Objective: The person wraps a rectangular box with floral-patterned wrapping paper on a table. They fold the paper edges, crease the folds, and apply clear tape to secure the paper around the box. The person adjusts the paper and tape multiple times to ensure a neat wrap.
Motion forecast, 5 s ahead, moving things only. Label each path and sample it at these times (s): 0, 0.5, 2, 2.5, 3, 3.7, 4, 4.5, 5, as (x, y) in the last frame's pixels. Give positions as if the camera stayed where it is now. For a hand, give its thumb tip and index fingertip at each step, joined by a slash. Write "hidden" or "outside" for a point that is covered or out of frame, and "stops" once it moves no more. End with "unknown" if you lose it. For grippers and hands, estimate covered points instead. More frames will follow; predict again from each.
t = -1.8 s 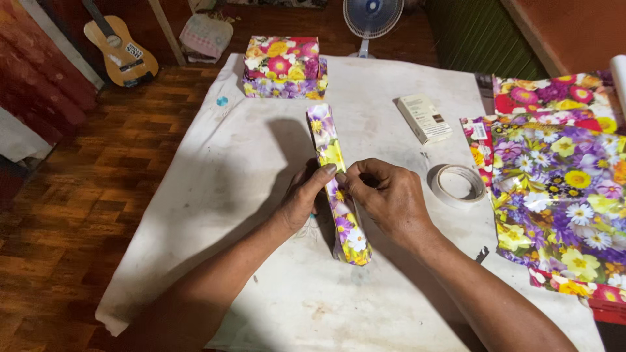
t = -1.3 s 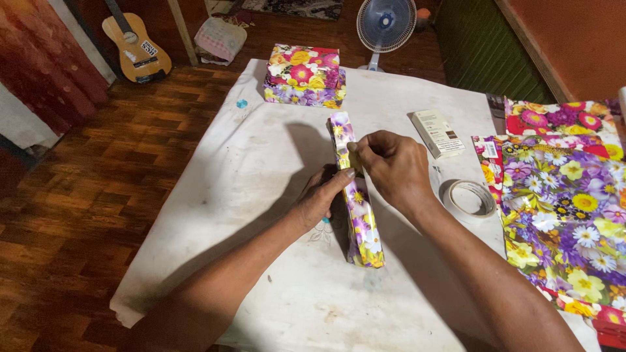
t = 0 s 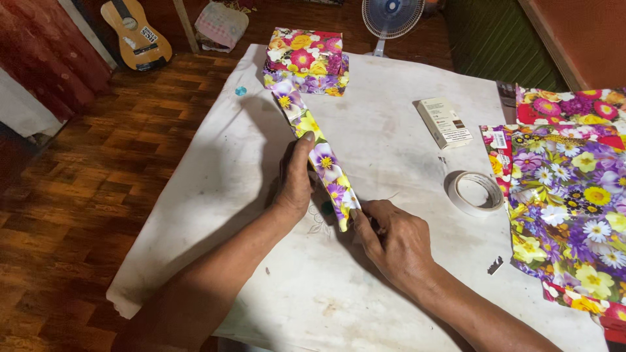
long box in purple floral wrapping paper: (318, 156) (322, 161) (355, 188) (362, 192) (367, 192) (365, 187) (364, 189) (364, 192) (407, 161)
left hand: (305, 135)/(318, 148) (313, 140)/(324, 150) (348, 164)/(359, 169) (368, 172)/(355, 174) (370, 179)/(352, 178) (367, 175)/(368, 171) (369, 178)/(368, 173) (368, 179)/(368, 176) (394, 216)/(385, 187)
right hand: (357, 214)/(361, 210) (356, 215)/(359, 212) (380, 199)/(381, 203) (366, 206)/(373, 182) (370, 215)/(383, 173) (388, 183)/(390, 163) (387, 186)/(390, 166) (386, 186)/(387, 169) (428, 156)/(416, 157)

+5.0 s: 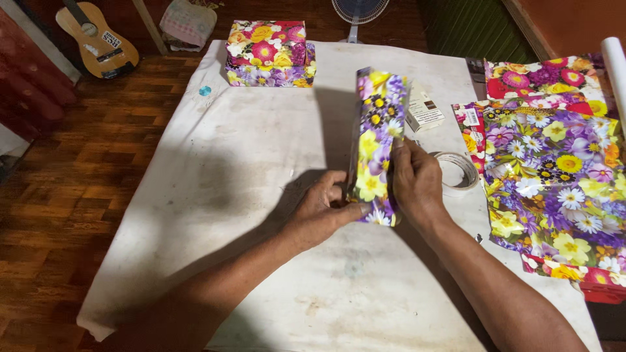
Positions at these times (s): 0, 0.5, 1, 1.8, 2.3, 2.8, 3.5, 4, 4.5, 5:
long box in purple floral wrapping paper: (378, 149) (381, 148) (376, 151) (371, 157) (338, 194) (336, 199) stops
left hand: (369, 207)/(359, 178) (352, 204)/(332, 158) (333, 195)/(329, 170) (335, 173)/(321, 162) (324, 172)/(303, 148) (326, 177)/(327, 160) (328, 183)/(339, 173) stops
right hand: (398, 142)/(388, 143) (403, 142)/(384, 150) (397, 145)/(377, 155) (392, 147)/(380, 155) (352, 176)/(351, 176) (353, 181)/(350, 180) (349, 184)/(349, 182) (350, 182)/(349, 180) (353, 180)/(350, 180) (362, 185)/(365, 165)

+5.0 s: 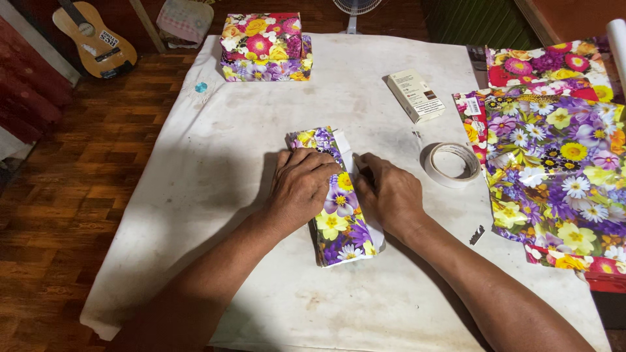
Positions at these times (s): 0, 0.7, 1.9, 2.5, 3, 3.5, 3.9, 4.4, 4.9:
left hand: (325, 180)/(336, 169) (324, 183)/(337, 172) (316, 168)/(307, 164) (345, 198)/(356, 173) (343, 198)/(355, 172) (342, 204)/(355, 171) (332, 203)/(341, 176) (327, 205)/(343, 180) (321, 205)/(339, 188)
right hand: (359, 180)/(362, 160) (338, 197)/(352, 180) (349, 185)/(352, 180) (352, 191)/(359, 197) (356, 189)/(355, 187) (356, 194)/(353, 186) (358, 193)/(358, 183) stops

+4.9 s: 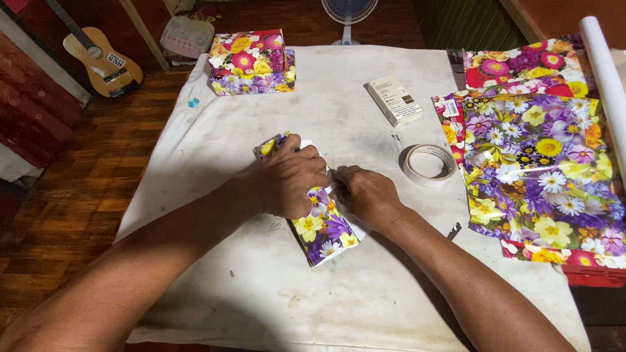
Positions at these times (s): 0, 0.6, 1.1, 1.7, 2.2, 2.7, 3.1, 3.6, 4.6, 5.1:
long box in purple floral wrapping paper: (308, 199) (306, 200) (284, 211) (267, 222) (268, 223) (263, 225) (262, 226) (268, 225) (294, 211) (292, 212)
left hand: (304, 205)/(320, 189) (297, 209)/(315, 191) (257, 218)/(278, 207) (223, 233)/(254, 216) (274, 204)/(289, 201) (267, 210)/(285, 211) (270, 208)/(286, 199) (273, 207)/(285, 201) (299, 194)/(308, 181) (300, 193)/(307, 181)
right hand: (340, 192)/(342, 185) (332, 194)/(339, 182) (332, 194)/(338, 181) (339, 192)/(338, 184) (333, 195)/(337, 185) (327, 198)/(336, 172) (327, 194)/(339, 172) (322, 179)/(338, 177) (343, 165)/(355, 157) (340, 175)/(339, 163)

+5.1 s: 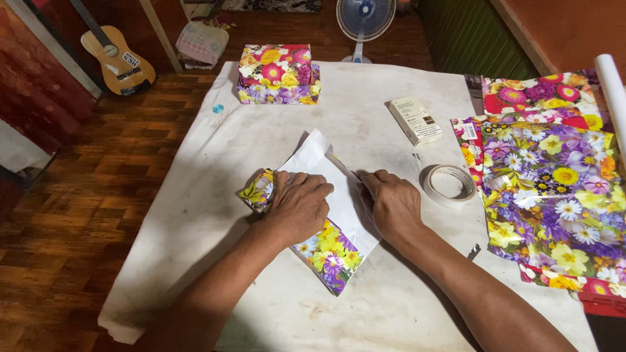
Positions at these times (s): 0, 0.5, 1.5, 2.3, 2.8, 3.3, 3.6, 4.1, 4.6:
long box in purple floral wrapping paper: (312, 222) (310, 223) (311, 216) (323, 200) (323, 202) (321, 207) stops
left hand: (322, 203)/(329, 191) (324, 200)/(325, 195) (324, 196)/(319, 189) (337, 181)/(340, 146) (337, 186)/(344, 164) (337, 183)/(338, 168) stops
right hand: (362, 188)/(361, 176) (360, 206)/(352, 180) (363, 199)/(367, 178) (380, 192)/(367, 166) (373, 197)/(356, 171) (357, 197)/(359, 179) (364, 196)/(361, 182) (387, 201)/(385, 186) (366, 164)/(367, 159)

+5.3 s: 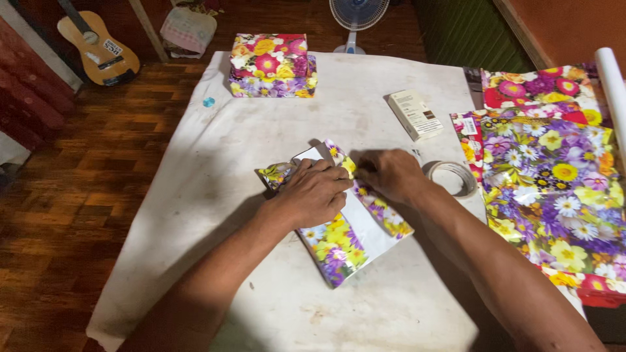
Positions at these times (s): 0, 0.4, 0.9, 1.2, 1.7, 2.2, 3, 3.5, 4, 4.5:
right hand: (359, 174)/(364, 170) (375, 159)/(366, 146) (327, 128)/(325, 143) (321, 131)/(339, 151) (338, 128)/(342, 121) (353, 176)/(347, 151) (347, 163)/(340, 146) (339, 152)/(336, 143) (290, 136)/(293, 140) (327, 140)/(334, 139)

